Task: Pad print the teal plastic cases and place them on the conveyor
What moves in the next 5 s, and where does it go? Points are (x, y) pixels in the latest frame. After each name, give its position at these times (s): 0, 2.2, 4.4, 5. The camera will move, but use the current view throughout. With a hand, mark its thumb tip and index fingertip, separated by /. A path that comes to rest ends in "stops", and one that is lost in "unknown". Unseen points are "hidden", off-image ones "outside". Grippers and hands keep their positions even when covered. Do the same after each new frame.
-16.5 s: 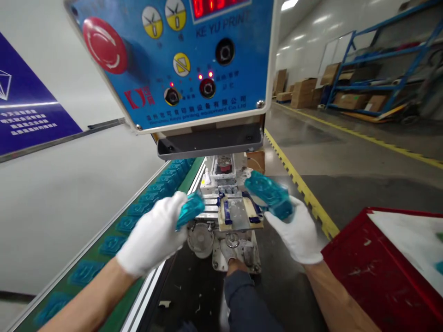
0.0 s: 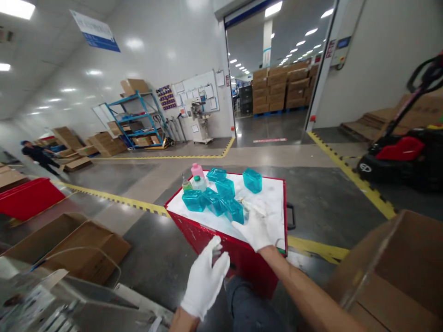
white wiping cloth: (249, 202) outside outside outside
left hand: (226, 257)/(219, 241) outside unknown
right hand: (235, 220)/(240, 205) outside outside outside

